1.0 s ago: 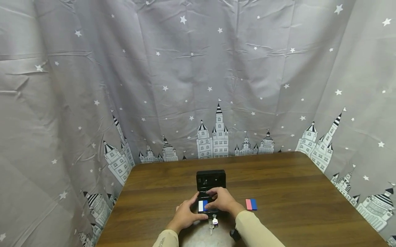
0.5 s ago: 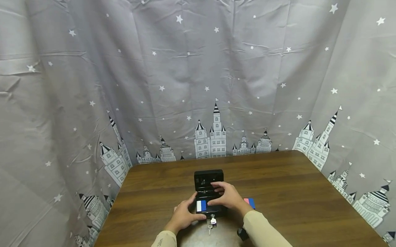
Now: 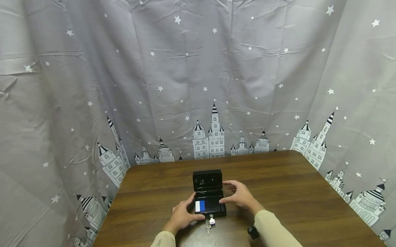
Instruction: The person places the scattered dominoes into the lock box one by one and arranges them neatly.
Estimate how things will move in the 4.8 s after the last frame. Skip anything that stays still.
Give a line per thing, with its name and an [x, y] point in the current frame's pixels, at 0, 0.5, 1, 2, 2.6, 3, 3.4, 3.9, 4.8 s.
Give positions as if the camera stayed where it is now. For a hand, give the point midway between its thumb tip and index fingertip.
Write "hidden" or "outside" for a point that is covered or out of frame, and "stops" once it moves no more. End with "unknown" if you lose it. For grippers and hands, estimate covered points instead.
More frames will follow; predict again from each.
blue domino: [251, 202] [251, 202] [251, 202] [250, 203] [245, 198] [237, 197] [226, 197] [217, 198] [208, 203]
right hand: [214, 191] [229, 195] [239, 202] [242, 203] [236, 199] [228, 197] [217, 197] [208, 198] [200, 204]

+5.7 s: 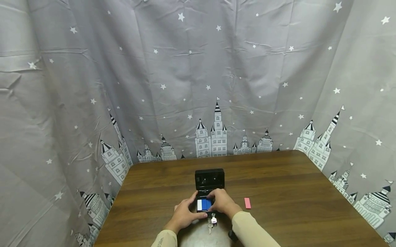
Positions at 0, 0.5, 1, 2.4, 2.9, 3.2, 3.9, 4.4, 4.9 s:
pink domino: [247, 203] [247, 203] hidden [247, 203] [247, 202] [245, 201] [236, 196] [227, 195] [219, 195]
right hand: [200, 203] [205, 194] [217, 195] [238, 204] [238, 203] [236, 201] [226, 196] [217, 195] [209, 195]

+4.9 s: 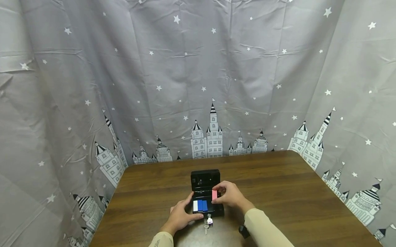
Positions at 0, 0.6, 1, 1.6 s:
pink domino: [215, 196] [206, 202] [205, 204] [205, 205]
right hand: [205, 196] [197, 202] [196, 205] [196, 206]

